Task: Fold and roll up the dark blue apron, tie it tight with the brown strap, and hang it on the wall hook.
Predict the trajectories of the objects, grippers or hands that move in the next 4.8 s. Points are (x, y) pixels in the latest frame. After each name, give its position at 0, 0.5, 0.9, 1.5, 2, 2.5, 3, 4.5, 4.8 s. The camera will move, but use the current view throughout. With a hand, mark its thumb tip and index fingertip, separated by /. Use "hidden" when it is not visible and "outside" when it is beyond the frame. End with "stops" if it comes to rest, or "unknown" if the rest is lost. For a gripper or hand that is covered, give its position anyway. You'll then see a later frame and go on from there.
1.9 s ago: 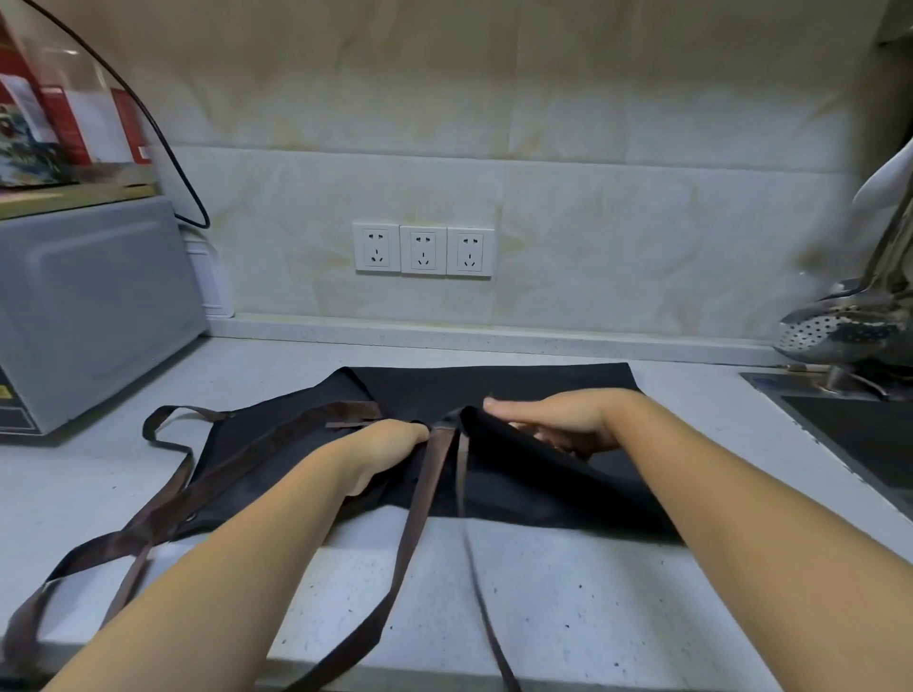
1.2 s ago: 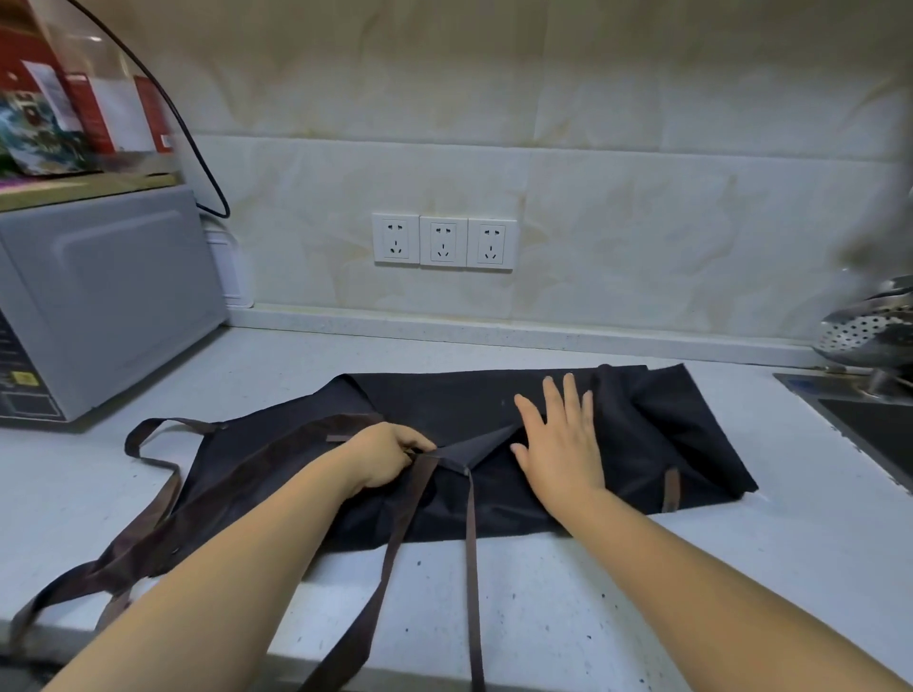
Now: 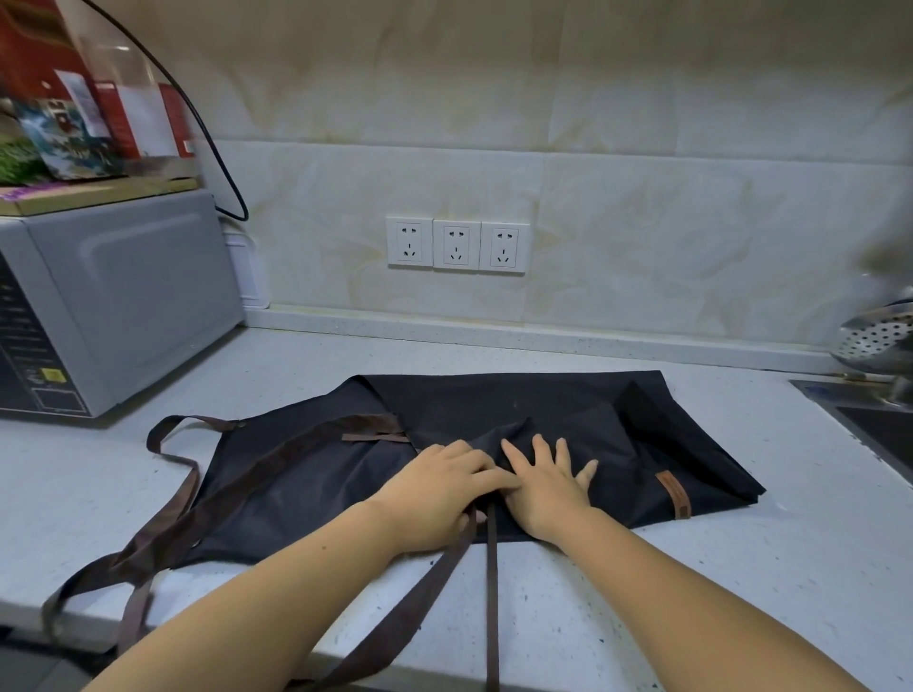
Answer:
left hand: (483, 512)/(519, 478) (522, 555)/(523, 518) (521, 533)/(526, 521) (442, 403)/(446, 422) (221, 377)/(211, 351) (370, 466)/(335, 474) (550, 468)/(543, 435) (621, 487)/(584, 442) (545, 433)/(536, 406)
right hand: (504, 475)/(507, 436) (517, 458)/(511, 435) (521, 458)/(513, 438) (515, 460)/(516, 438) (508, 461)/(519, 439) (469, 473)/(492, 437) (598, 419)/(583, 391) (662, 471)/(678, 446) (707, 454)/(700, 429)

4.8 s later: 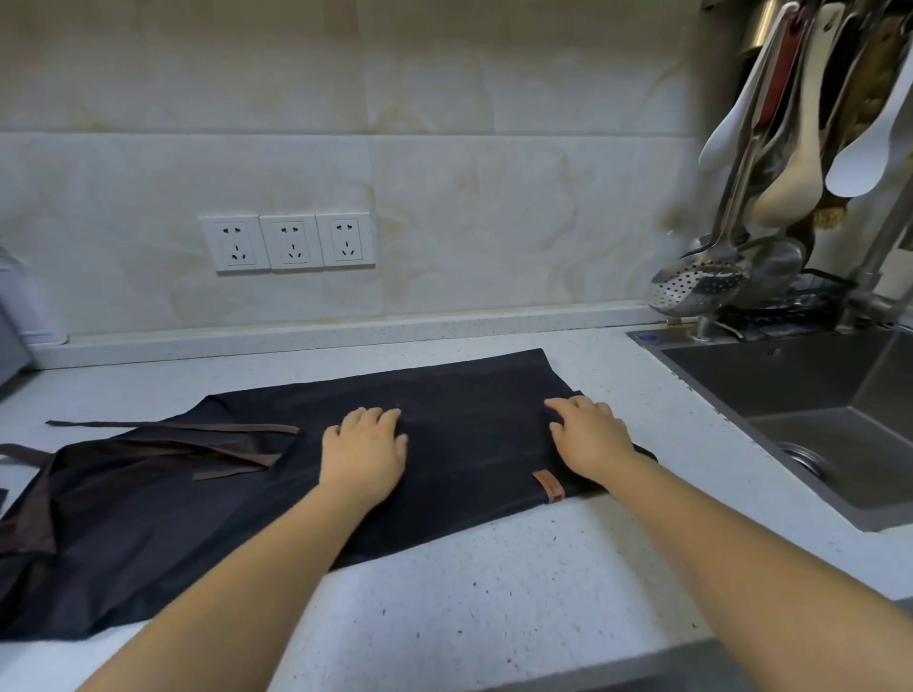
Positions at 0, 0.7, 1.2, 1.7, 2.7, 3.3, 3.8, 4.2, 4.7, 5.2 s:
dark blue apron with brown straps: (342, 471) (343, 463) (341, 463) (353, 467) (353, 476) (361, 465) (351, 455) (351, 460) (371, 461) (369, 462)
left hand: (404, 429)/(396, 402) (351, 403)/(354, 401) (465, 456)/(455, 426) (433, 485)/(420, 445) (313, 496)/(316, 504) (421, 491)/(431, 472) (434, 483)/(436, 448) (437, 484)/(441, 448) (362, 492)/(371, 463) (150, 515)/(144, 493)
right hand: (555, 416)/(549, 394) (531, 385)/(525, 379) (482, 422)/(487, 402) (510, 443)/(526, 415) (464, 475)/(451, 493) (465, 463)/(471, 455) (471, 450)/(480, 421) (540, 441)/(573, 416) (407, 444)/(413, 423) (331, 474)/(343, 433)

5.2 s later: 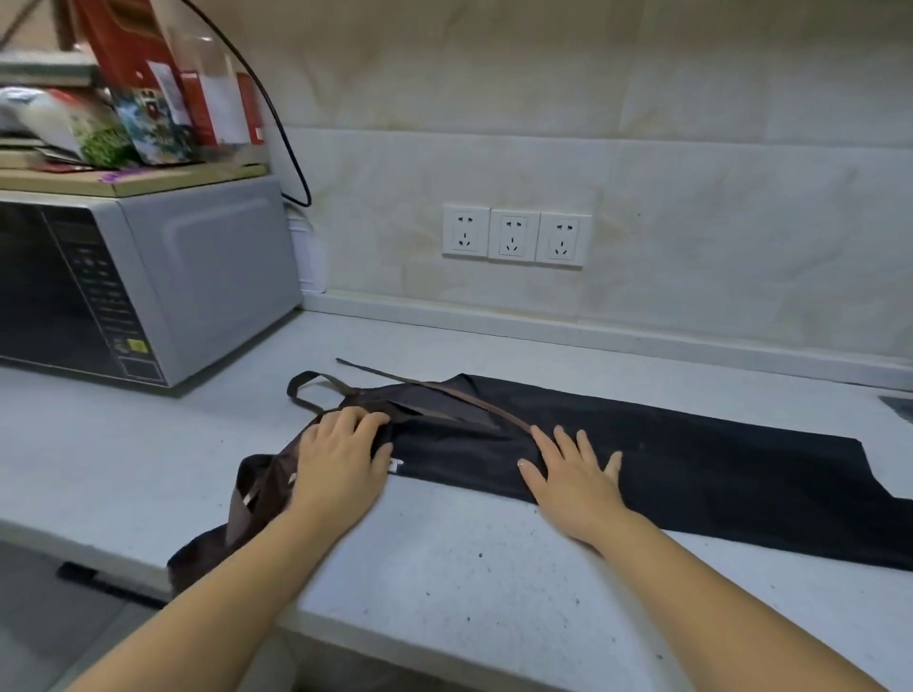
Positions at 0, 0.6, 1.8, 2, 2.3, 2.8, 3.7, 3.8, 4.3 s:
dark blue apron with brown straps: (564, 457) (559, 457) (571, 457) (574, 473) (564, 479) (558, 484) (537, 482) (537, 481) (549, 483)
left hand: (385, 443)/(382, 425) (366, 429)/(324, 447) (582, 483)/(552, 437) (563, 465)/(524, 441) (477, 429)/(469, 423) (431, 447)/(379, 397) (628, 490)/(607, 446) (628, 488)/(609, 446) (516, 448)/(519, 423)
right hand: (526, 456)/(537, 421) (525, 466)/(540, 427) (591, 422)/(588, 405) (614, 436)/(596, 429) (628, 481)/(589, 455) (586, 486)/(564, 464) (796, 495)/(860, 489) (811, 496)/(877, 493) (569, 458)/(580, 433)

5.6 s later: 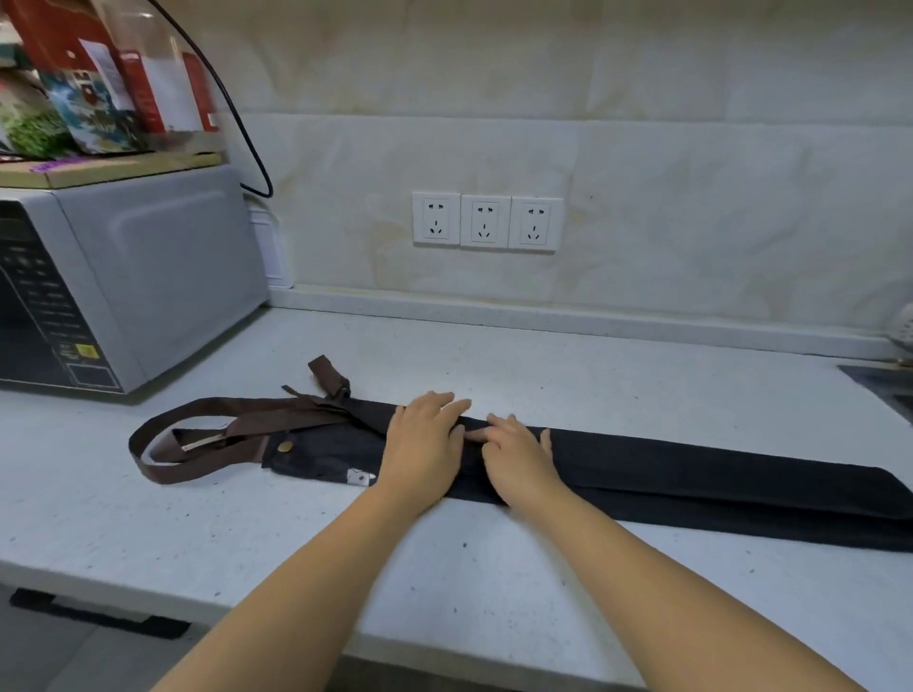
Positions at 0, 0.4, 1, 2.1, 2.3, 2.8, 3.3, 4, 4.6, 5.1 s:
dark blue apron with brown straps: (531, 468) (538, 468) (535, 466) (567, 471) (563, 470) (558, 472) (560, 473) (557, 471) (545, 470) (536, 468)
left hand: (455, 423)/(461, 392) (484, 440)/(480, 410) (784, 492)/(781, 491) (849, 466)/(849, 462) (860, 476)/(876, 459) (862, 467)/(835, 477) (848, 475)/(871, 478) (836, 470)/(829, 460) (823, 476)/(816, 478) (801, 462)/(808, 458)
right hand: (491, 439)/(465, 423) (665, 454)/(665, 432) (865, 491)/(895, 471) outside outside/(884, 519) (895, 520)/outside (907, 502)/(891, 496) (891, 508)/(906, 516) (871, 499)/(865, 515) (846, 485)/(840, 490)

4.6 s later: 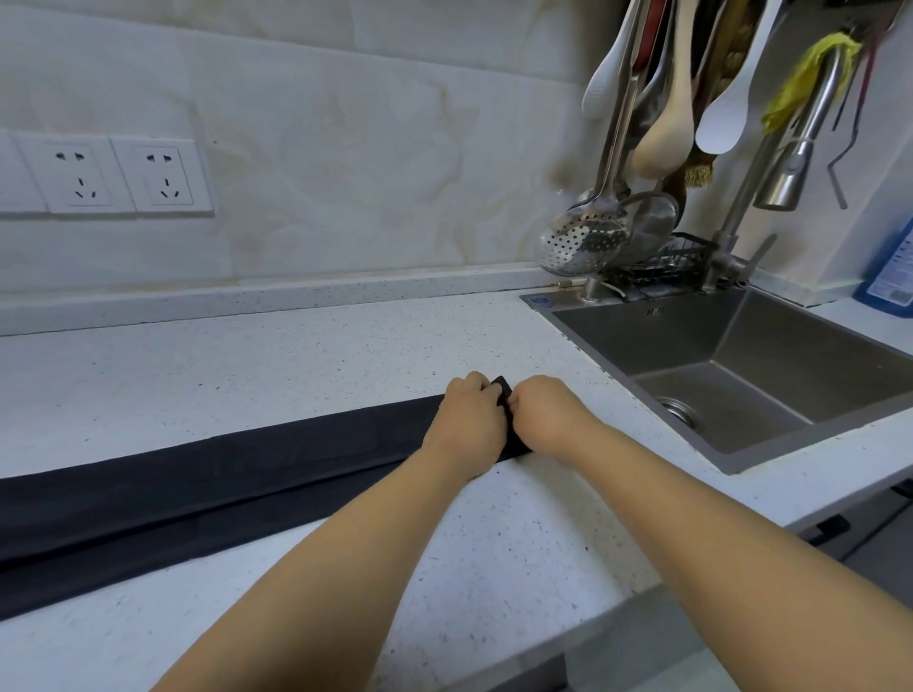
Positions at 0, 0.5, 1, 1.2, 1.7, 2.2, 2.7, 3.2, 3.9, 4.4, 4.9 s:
dark blue apron with brown straps: (214, 495) (201, 496) (191, 497) (171, 504) (159, 507) (142, 513) (139, 513) (111, 526) (93, 533) (88, 535) (63, 538)
left hand: (495, 399)/(496, 401) (476, 393)/(485, 385) (477, 413)/(491, 394) (479, 438)/(487, 434) (467, 440)/(473, 415) (461, 442)/(459, 439) (460, 440)/(456, 419) (425, 458)/(430, 456) (400, 461)/(398, 460) (392, 461)/(392, 448) (372, 466)/(366, 424)
right hand: (526, 409)/(523, 424) (509, 402)/(506, 408) (507, 408)/(515, 414) (503, 398)/(502, 407) (492, 405)/(500, 415) (479, 404)/(474, 419) (465, 414)/(472, 414) (455, 397)/(461, 414) (412, 404)/(416, 417) (400, 407)/(414, 401) (381, 431)/(389, 426)

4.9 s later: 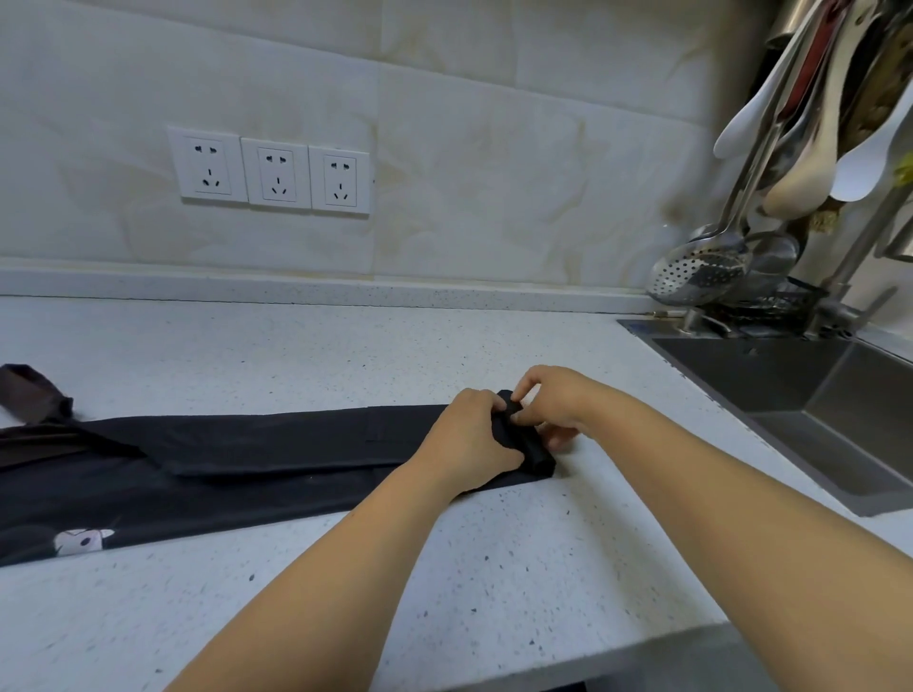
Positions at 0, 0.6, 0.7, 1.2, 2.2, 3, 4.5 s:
dark blue apron with brown straps: (264, 468) (269, 462) (269, 464) (264, 460) (262, 467) (298, 389) (231, 409)
left hand: (517, 449)/(508, 412) (486, 459)/(489, 437) (487, 459)/(491, 438) (421, 445)/(448, 403) (475, 477)/(452, 448) (389, 463)/(367, 472) (282, 474)/(273, 451)
right hand: (513, 422)/(522, 418) (498, 412)/(498, 397) (478, 409)/(490, 405) (484, 422)/(502, 429) (467, 417)/(476, 401) (418, 424)/(408, 422) (286, 458)/(293, 459)

